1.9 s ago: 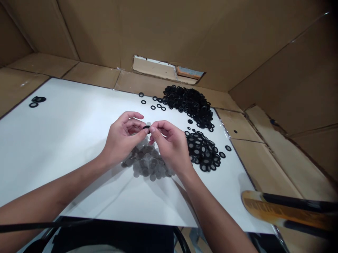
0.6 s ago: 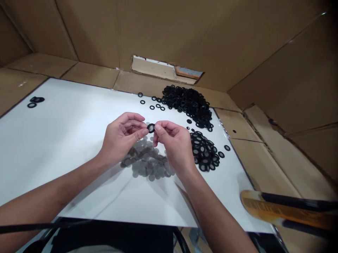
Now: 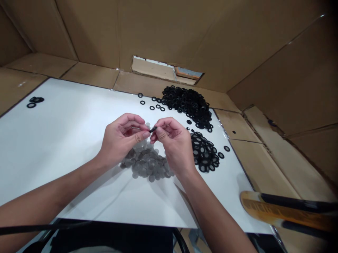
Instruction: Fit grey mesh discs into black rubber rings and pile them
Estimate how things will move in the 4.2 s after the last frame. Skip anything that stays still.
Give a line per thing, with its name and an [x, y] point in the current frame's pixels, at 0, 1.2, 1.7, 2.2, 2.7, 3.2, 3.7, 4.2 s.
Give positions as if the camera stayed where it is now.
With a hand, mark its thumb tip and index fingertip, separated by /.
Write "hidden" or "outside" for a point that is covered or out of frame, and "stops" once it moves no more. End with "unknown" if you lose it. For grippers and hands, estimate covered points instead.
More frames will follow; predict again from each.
black rubber ring with grey mesh: [153, 130] [149, 129] [151, 132] [150, 134] [151, 133] [147, 129] stops
left hand: [154, 134]/[144, 124] [150, 128]/[142, 125] [150, 130]/[143, 127] [152, 132]/[144, 131] [150, 132]/[148, 130] [147, 127]/[145, 125] [149, 132]/[147, 126] [149, 132]/[145, 126]
right hand: [154, 126]/[157, 128] [148, 132]/[147, 133] [159, 131]/[153, 131] [157, 131]/[151, 132] [159, 128]/[156, 131] [155, 131]/[152, 133] [149, 128]/[151, 132] [149, 131]/[150, 135]

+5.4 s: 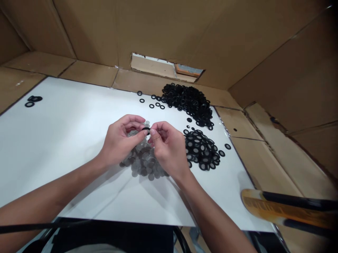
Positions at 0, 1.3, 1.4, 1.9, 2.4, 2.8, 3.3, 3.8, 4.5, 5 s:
black rubber ring with grey mesh: [146, 130] [145, 127] [145, 127] [146, 128] [145, 128] [144, 128] [207, 145] hidden hidden hidden
black rubber ring: hidden hidden hidden hidden hidden hidden hidden hidden [196, 101] [141, 125]
left hand: [149, 131]/[144, 123] [148, 130]/[142, 123] [148, 129]/[141, 122] [149, 130]/[141, 122] [148, 129]/[140, 121] [148, 130]/[141, 121] [138, 125]/[134, 117] [123, 117]/[124, 115] [130, 120]/[129, 117] [142, 124]/[142, 128]
right hand: [150, 130]/[151, 134] [149, 130]/[149, 133] [149, 130]/[148, 134] [148, 131]/[149, 135] [149, 131]/[149, 135] [150, 129]/[150, 133] [213, 145]/[211, 154] [185, 109]/[188, 104] [189, 99]/[190, 98] [153, 141]/[153, 132]

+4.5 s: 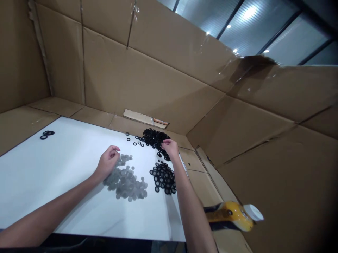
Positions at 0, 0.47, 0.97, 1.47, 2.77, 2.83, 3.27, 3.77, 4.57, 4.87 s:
black rubber ring: [162, 144] [128, 158] [124, 156] [125, 157] [127, 157] [129, 158] stops
grey mesh disc: hidden hidden hidden hidden [132, 165] [132, 161] stops
left hand: [121, 154]/[121, 152] [129, 157]/[128, 160] [126, 155]/[126, 157] [126, 156]/[127, 158] [128, 157]/[127, 159] [129, 159]/[128, 159] [130, 161]/[131, 160] [131, 160]/[130, 164] stops
right hand: [158, 142]/[159, 141] [134, 169]/[135, 163] [138, 181]/[134, 180] [136, 178]/[133, 178] [133, 165]/[133, 168] [132, 161]/[133, 163] stops

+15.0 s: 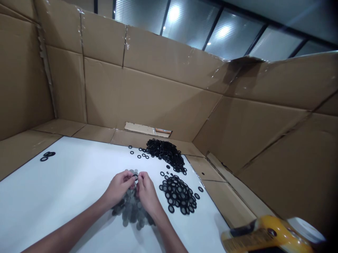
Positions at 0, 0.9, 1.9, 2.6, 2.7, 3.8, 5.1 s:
left hand: [137, 176]/[134, 183] [137, 175]/[136, 181] [135, 179]/[134, 182] [137, 177]/[136, 182] [137, 177]/[136, 182] [133, 173]/[134, 175] [131, 172]/[131, 174]
right hand: [137, 174]/[137, 181] [138, 176]/[138, 181] [138, 179]/[136, 182] [139, 176]/[137, 181] [139, 176]/[137, 181] [188, 181]/[187, 184] [140, 194]/[137, 193]

